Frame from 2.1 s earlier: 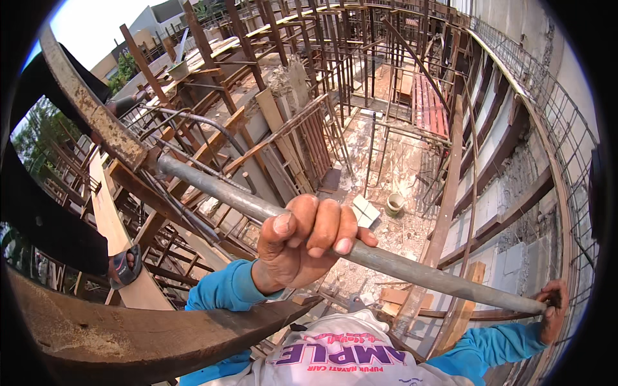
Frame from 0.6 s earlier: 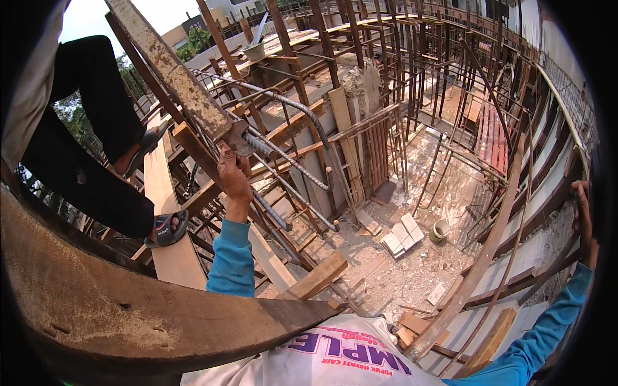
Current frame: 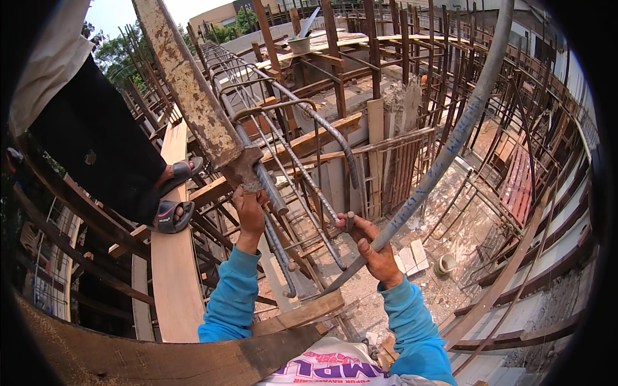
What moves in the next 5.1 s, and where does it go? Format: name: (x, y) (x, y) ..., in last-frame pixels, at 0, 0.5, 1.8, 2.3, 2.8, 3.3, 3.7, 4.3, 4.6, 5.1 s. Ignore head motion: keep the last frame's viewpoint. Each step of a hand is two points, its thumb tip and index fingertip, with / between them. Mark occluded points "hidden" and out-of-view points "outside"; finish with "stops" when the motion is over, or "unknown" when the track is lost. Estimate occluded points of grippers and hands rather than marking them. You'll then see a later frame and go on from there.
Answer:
long grey metal pipe: (410, 207) (417, 199) (424, 193) (443, 175) (534, 151) (565, 226) (531, 274) (521, 275) (515, 273) (496, 268)
left hand: (246, 182)/(260, 193) (253, 189)/(253, 177) (284, 154)/(288, 150) (313, 154)/(318, 153) (316, 156)/(319, 156) (312, 151)/(317, 153) (315, 153)/(321, 154) stops
right hand: (363, 242)/(352, 216) (375, 218)/(374, 206) (393, 160)/(410, 159) (406, 164)/(415, 156) (512, 211)/(511, 222) unknown

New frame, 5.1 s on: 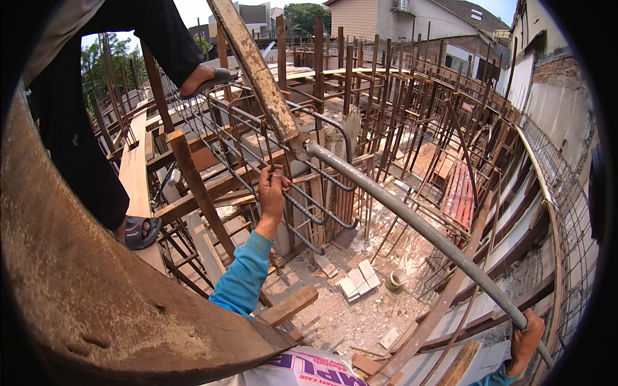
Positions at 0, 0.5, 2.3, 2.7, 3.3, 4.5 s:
long grey metal pipe: (444, 245) (434, 242) (398, 261) (349, 276) (348, 268) (285, 256)
left hand: (279, 169)/(283, 168) (278, 170)/(283, 168) (175, 256)/(212, 271) unknown
right hand: (520, 323)/(526, 326) (519, 332)/(526, 325) (487, 315)/(489, 314) (436, 336)/(438, 336) (415, 346)/(417, 348) (330, 321)/(334, 321)

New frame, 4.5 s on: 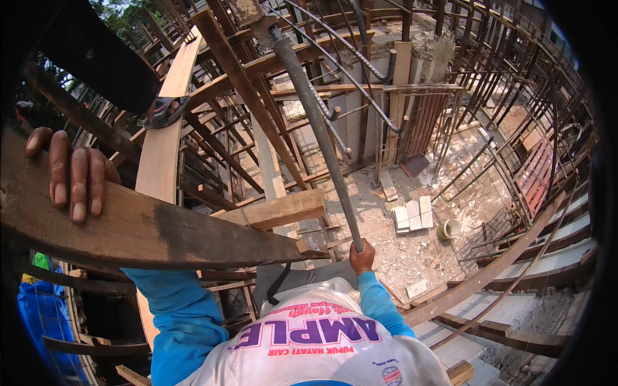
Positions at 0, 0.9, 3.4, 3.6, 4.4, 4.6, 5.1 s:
long grey metal pipe: (328, 152) (349, 171) (334, 110) (328, 82) (324, 162) (318, 195) (335, 178)
left hand: (28, 178)/(44, 144) (50, 165)/(54, 145) unknown
right hand: (354, 245)/(358, 246) (368, 286)/(374, 285) (328, 180)/(330, 180) (327, 168)/(328, 168) (364, 251)/(365, 256) (362, 260)/(365, 265) (366, 271)/(369, 275)

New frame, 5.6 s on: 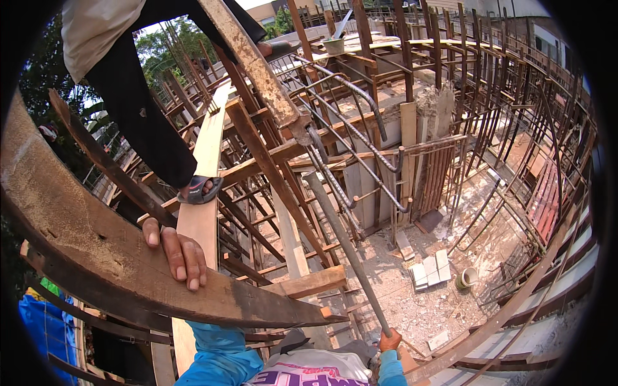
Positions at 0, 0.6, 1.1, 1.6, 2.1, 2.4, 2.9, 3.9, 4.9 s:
long grey metal pipe: (350, 251) (358, 246) (346, 230) (340, 233) (344, 233) (345, 226) (343, 222) (351, 232) (348, 231)
left hand: (137, 251)/(154, 240) (136, 252)/(156, 235) (139, 255)/(155, 234) (136, 252)/(151, 236) (142, 252)/(154, 241) (143, 253)/(156, 243) (147, 251)/(161, 239) stops
right hand: (383, 329)/(385, 333) (381, 330)/(382, 333) (369, 312)/(371, 319) (367, 314)/(368, 319) (364, 307)/(366, 313) (366, 297)/(367, 304) (361, 289)/(363, 295) (369, 306)/(371, 314) (368, 305)/(369, 310)

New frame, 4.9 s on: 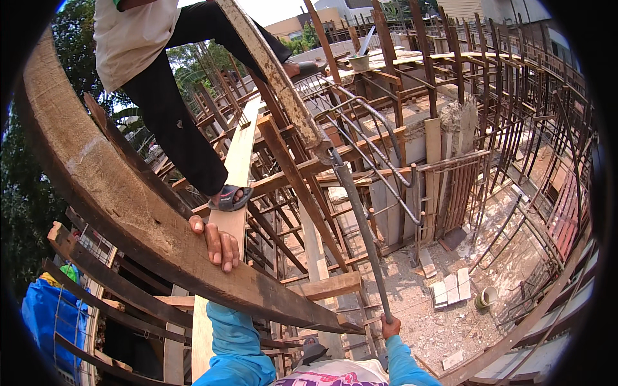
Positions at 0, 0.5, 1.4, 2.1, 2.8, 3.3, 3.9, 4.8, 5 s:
right hand: (383, 316)/(383, 321) (381, 317)/(382, 324) (381, 312)/(382, 319) (376, 305)/(379, 312) (372, 305)/(375, 312) (371, 297)/(373, 304) (370, 295)/(374, 302) (375, 308)/(377, 314) (376, 307)/(378, 313)

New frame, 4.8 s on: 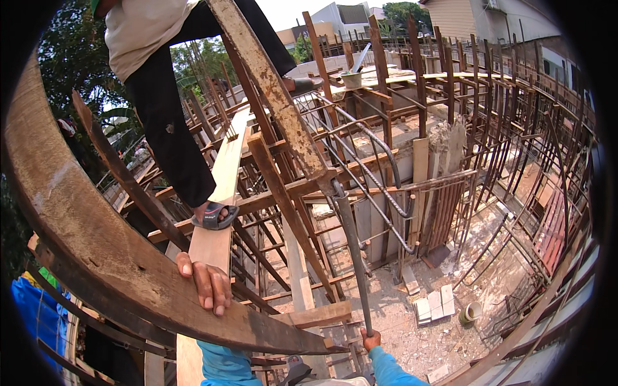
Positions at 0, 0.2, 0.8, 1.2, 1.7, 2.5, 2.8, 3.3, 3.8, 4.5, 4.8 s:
long grey metal pipe: (358, 264) (360, 265) (360, 265) (368, 263) (362, 267) (355, 262) (359, 256) (355, 242) (333, 225) (278, 241) (264, 224)
rusty rebar bending bar: (266, 79) (266, 79) (266, 79) (279, 91) (279, 96) (288, 98) (294, 111) (296, 133) hidden hidden hidden
left hand: (172, 282)/(188, 271) (172, 279)/(188, 268) (173, 279)/(190, 270) (291, 156)/(279, 123) (305, 127)/(301, 117) (308, 122)/(305, 117) (303, 122)/(300, 117) (168, 290)/(191, 273) (243, 244)/(264, 246) (350, 310)/(341, 317) (348, 315)/(343, 320)
right hand: (362, 330)/(365, 336) (364, 329)/(365, 335) (362, 333)/(366, 338) (370, 332)/(372, 337) (366, 332)/(368, 338) (356, 312)/(357, 318) (358, 304)/(360, 313) (358, 311)/(360, 317) (354, 318)/(359, 317) (348, 296)/(352, 301) (336, 277)/(339, 282)

